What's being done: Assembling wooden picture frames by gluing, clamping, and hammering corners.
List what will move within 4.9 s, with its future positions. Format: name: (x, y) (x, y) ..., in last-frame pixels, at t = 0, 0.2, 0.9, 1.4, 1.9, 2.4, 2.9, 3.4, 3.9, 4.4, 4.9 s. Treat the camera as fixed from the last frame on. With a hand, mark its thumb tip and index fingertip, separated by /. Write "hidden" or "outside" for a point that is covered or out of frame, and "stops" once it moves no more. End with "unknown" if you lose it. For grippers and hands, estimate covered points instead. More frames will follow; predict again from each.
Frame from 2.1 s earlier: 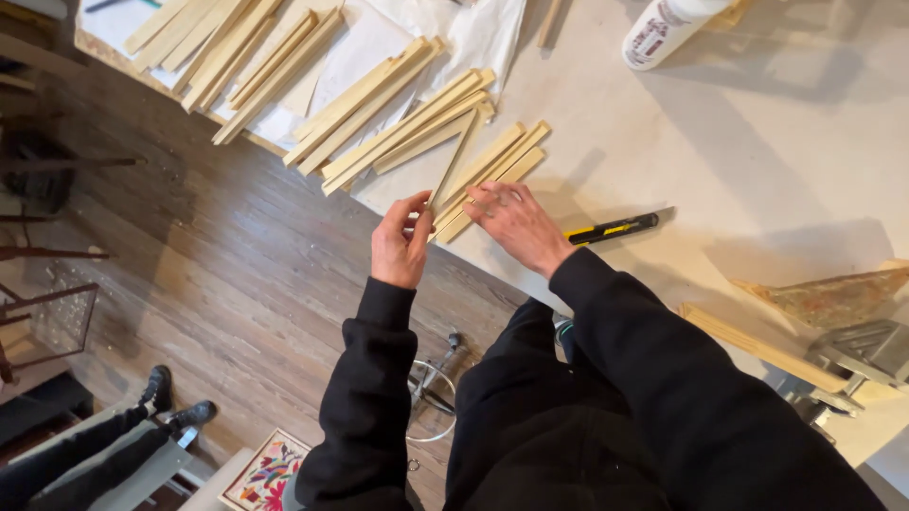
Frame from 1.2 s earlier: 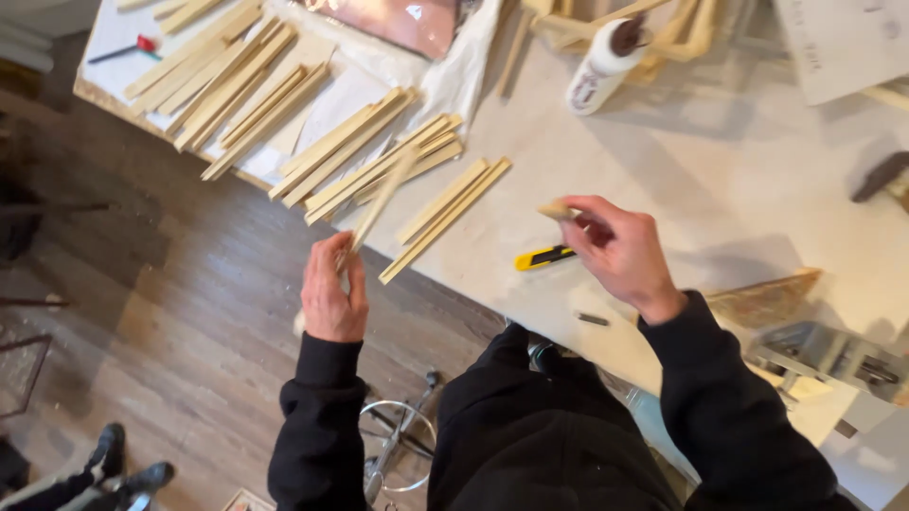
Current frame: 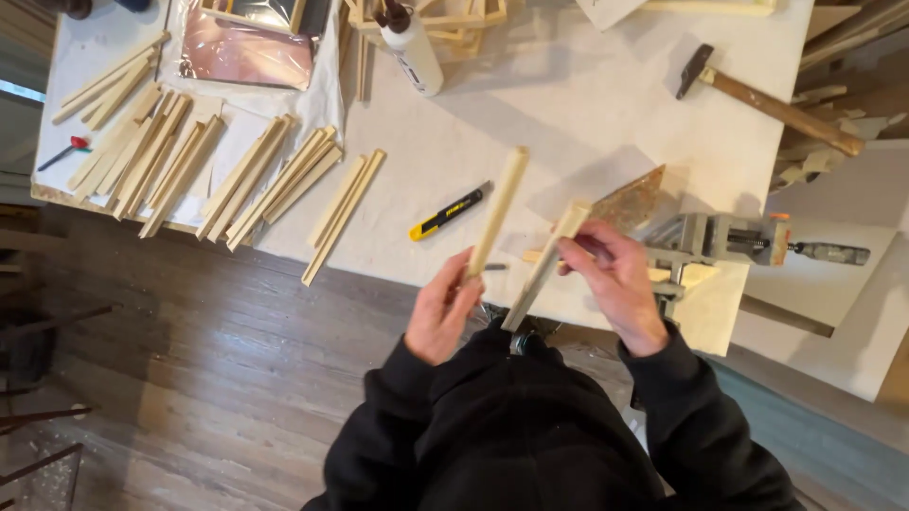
long wooden frame strip: (486, 238) (511, 244) (523, 274) (512, 293) (504, 299) (502, 304) (503, 307) (502, 308) (493, 304) (417, 266) (281, 312)
short wooden frame strip: (547, 265) (543, 266) (560, 261) (558, 271) (552, 281) (553, 289) (556, 289) (555, 291) (543, 287) (461, 248) (318, 286)
white glue bottle: (411, 50) (411, 50) (411, 50) (411, 50) (411, 50) (411, 50) (411, 50) (411, 50) (411, 50) (411, 50) (432, 74)
left hand: (476, 286)/(478, 252) (492, 283)/(497, 239) (503, 305)/(514, 259) (546, 301)/(549, 255) (545, 303)/(546, 265) (539, 312)/(538, 272) (561, 307)/(546, 260) (555, 310)/(540, 264) (541, 306)/(530, 260) (461, 265)/(441, 223) (331, 296)/(303, 257)
right hand: (564, 248)/(557, 235) (563, 241)/(558, 225) (565, 245)/(564, 232) (571, 249)/(579, 229) (571, 258)/(578, 230) (577, 262)/(582, 237) (579, 261)/(587, 238) (579, 267)/(588, 252) (563, 261)/(571, 244) (492, 213)/(484, 205) (461, 71)/(417, 74)

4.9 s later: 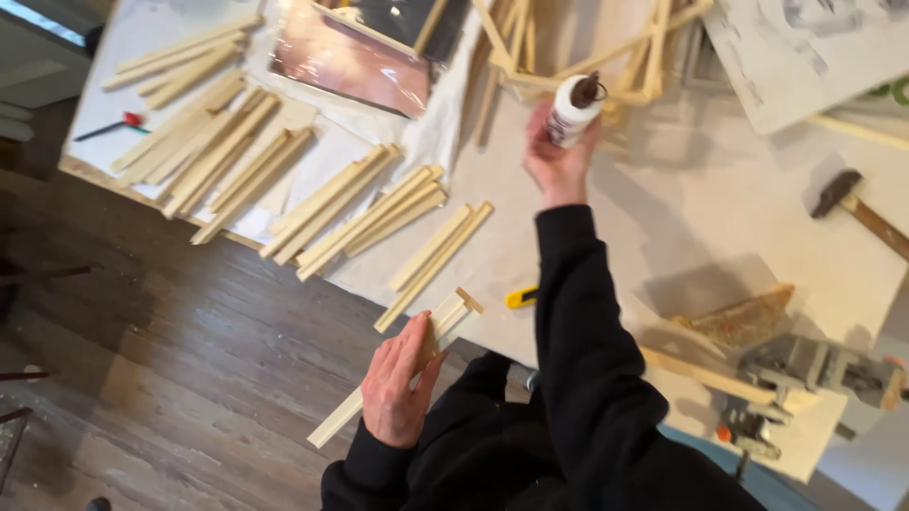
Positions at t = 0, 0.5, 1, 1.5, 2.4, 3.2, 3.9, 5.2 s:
long wooden frame strip: (388, 369) (434, 334) (462, 319) (513, 352) (529, 358) (528, 354) (527, 357) (474, 380)
short wooden frame strip: (432, 345) (477, 312) (512, 308) (568, 366) (588, 380) (589, 374) (591, 374) (526, 391)
white glue bottle: (574, 109) (886, 194) (789, 310) outside outside outside outside (600, 134)
left hand: (440, 356)/(423, 312) (491, 329)/(479, 285) (519, 326)/(517, 281) (574, 382)/(589, 326) (590, 397)/(616, 338) (590, 392)/(612, 332) (586, 394)/(609, 333) (522, 411)/(531, 350)
right hand: (605, 111)/(552, 102) (830, 202)/(826, 184) (701, 316)/(769, 288) outside outside outside outside (658, 328)/(618, 306)

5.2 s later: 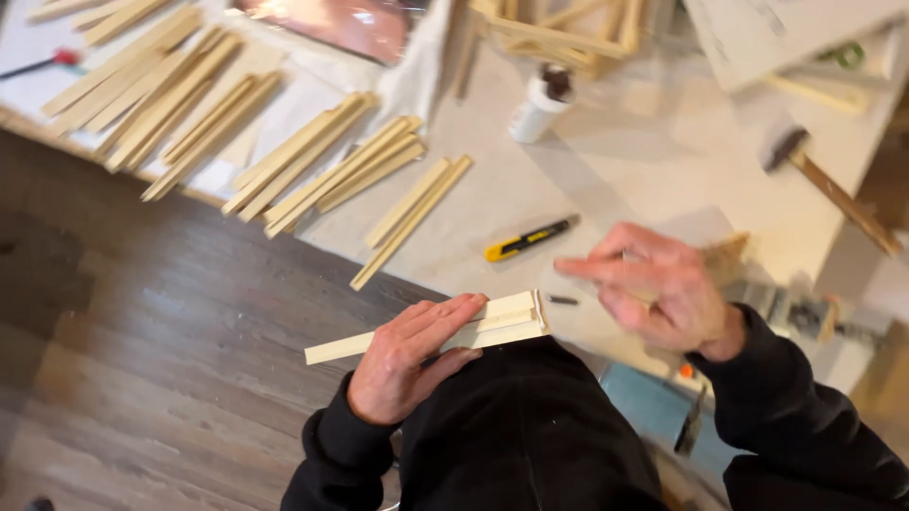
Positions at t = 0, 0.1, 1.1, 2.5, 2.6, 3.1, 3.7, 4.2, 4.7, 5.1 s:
long wooden frame strip: (420, 328) (429, 323) (514, 346) (522, 346) (521, 348) (522, 348) (528, 350) (529, 347) (537, 345) (539, 345)
short wooden frame strip: (473, 338) (487, 339) (599, 399) (622, 393) (620, 396) (621, 396) (627, 401) (628, 398) (638, 400) (642, 402)
left hand: (469, 359)/(478, 297) (478, 361)/(497, 297) (615, 430)/(659, 366) (635, 427)/(682, 362) (635, 425)/(681, 361) (633, 425)/(682, 361) (640, 435)/(687, 369) (644, 432)/(692, 367) (654, 432)/(708, 370) (661, 434)/(718, 373)
right hand: (602, 274)/(565, 250) (633, 313)/(592, 290) (767, 425)/(735, 397) (799, 468)/(781, 439) (803, 462)/(789, 429) (809, 484)/(781, 418) (830, 454)/(793, 390) outside/(817, 459) outside/(804, 435) outside/(821, 460)

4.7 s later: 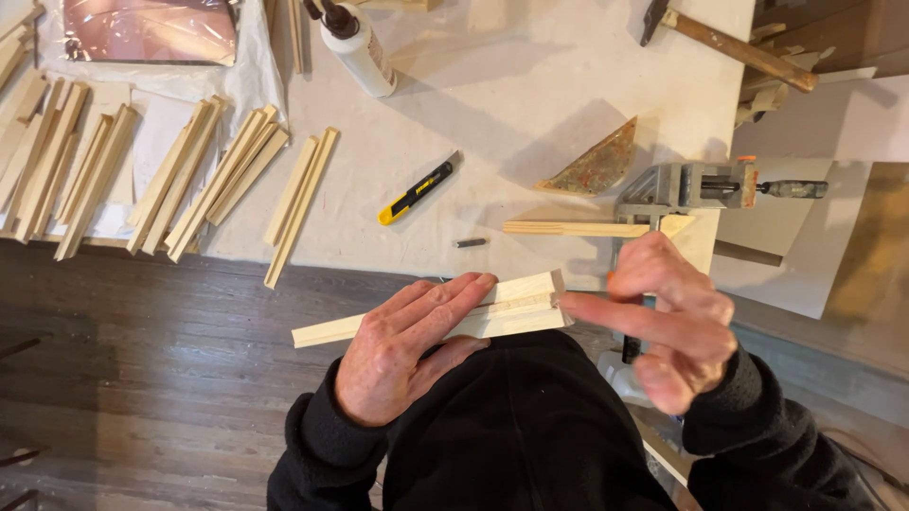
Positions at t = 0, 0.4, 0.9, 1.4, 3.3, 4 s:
long wooden frame strip: (425, 311) (426, 310) (468, 266) (618, 262) (676, 150) (676, 150)
short wooden frame strip: (487, 325) (490, 326) (512, 298) (665, 306) (638, 209) (643, 218)
left hand: (475, 348)/(483, 273) (479, 347)/(490, 272) (557, 336)/(600, 309) (666, 325)/(710, 319) (614, 183)/(620, 160) (629, 168)/(626, 130)
right hand: (638, 360)/(580, 298) (667, 388)/(591, 315) (562, 269)/(550, 184) (662, 240)/(646, 173) unknown

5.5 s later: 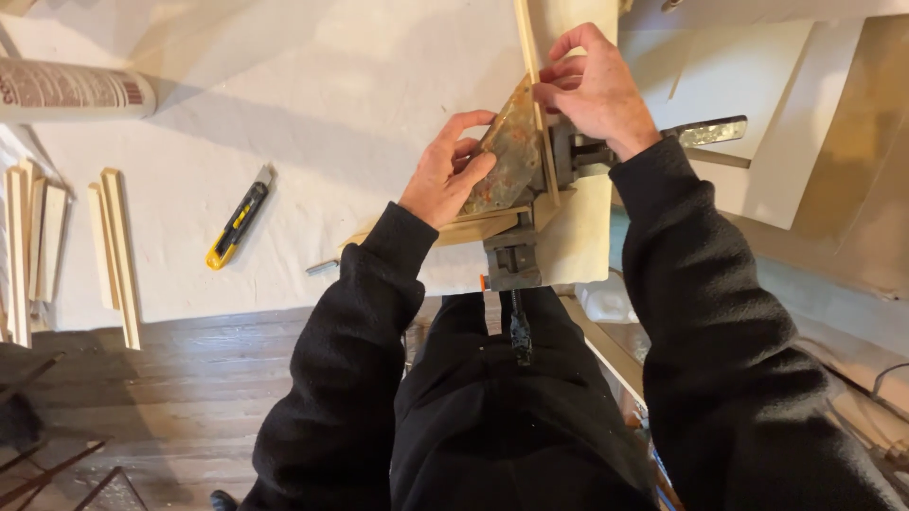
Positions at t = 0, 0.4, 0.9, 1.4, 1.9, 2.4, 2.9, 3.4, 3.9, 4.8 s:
long wooden frame strip: (535, 88) (538, 83) (531, 79) (531, 74) (530, 72) (530, 64) (529, 100) stops
short wooden frame strip: (452, 223) (452, 223) (452, 223) (452, 223) (452, 223) (452, 223) (452, 223) (427, 224) (418, 228) (442, 228)
rusty triangular plate: (508, 159) (504, 156) (509, 156) (511, 157) (509, 155) (511, 153) (511, 163) (493, 183) (486, 184) (497, 170)
left hand: (491, 157)/(493, 120) (489, 158)/(489, 121) (498, 157)/(500, 116) (501, 158)/(502, 120) (500, 156)/(498, 118) (502, 154)/(499, 116) (485, 190)/(472, 137) (393, 244)/(415, 215) (392, 256)/(399, 229) (468, 253)/(470, 253)
right hand: (537, 91)/(558, 55) (536, 83)/(560, 53) (534, 73)/(554, 32) (543, 67)/(548, 36) (541, 67)/(551, 29) (541, 60)/(555, 22) (535, 107)/(528, 69) (519, 213)/(459, 159) (504, 209)/(458, 162) (548, 305)/(563, 287)

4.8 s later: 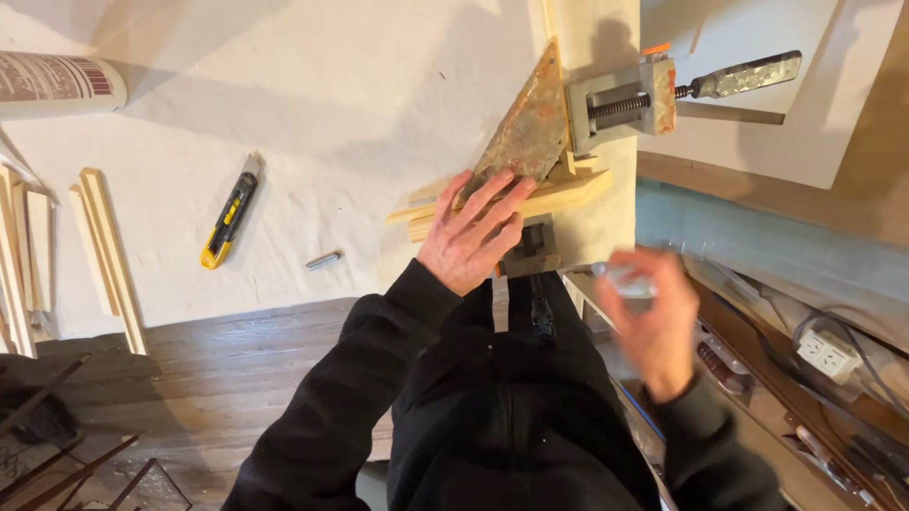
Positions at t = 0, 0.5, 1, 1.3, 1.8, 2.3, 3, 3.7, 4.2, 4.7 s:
long wooden frame strip: (551, 31) (551, 31) (551, 31) (551, 31) (551, 31) (551, 31) (551, 31) (551, 31) outside outside
short wooden frame strip: (476, 199) (480, 203) (487, 201) (489, 203) (490, 206) (490, 203) (494, 198) (480, 183) (487, 178) (488, 171)
rusty triangular plate: (528, 131) (534, 127) (540, 125) (541, 129) (544, 129) (544, 128) (549, 122) (544, 102) stops
left hand: (507, 223)/(510, 223) (510, 227)/(501, 239) (513, 225)/(505, 237) (512, 225)/(507, 234) (512, 227)/(508, 234) (514, 225)/(508, 235) (519, 224)/(513, 233) (554, 214)/(567, 170) (574, 199)/(585, 144) (568, 201)/(591, 143)
right hand: (601, 274)/(618, 251) (537, 335)/(562, 311) (563, 323)/(536, 314) (548, 336)/(553, 315) (567, 324)/(551, 316) (563, 322)/(534, 319) (571, 317)/(537, 317) (646, 220)/(633, 207) outside outside

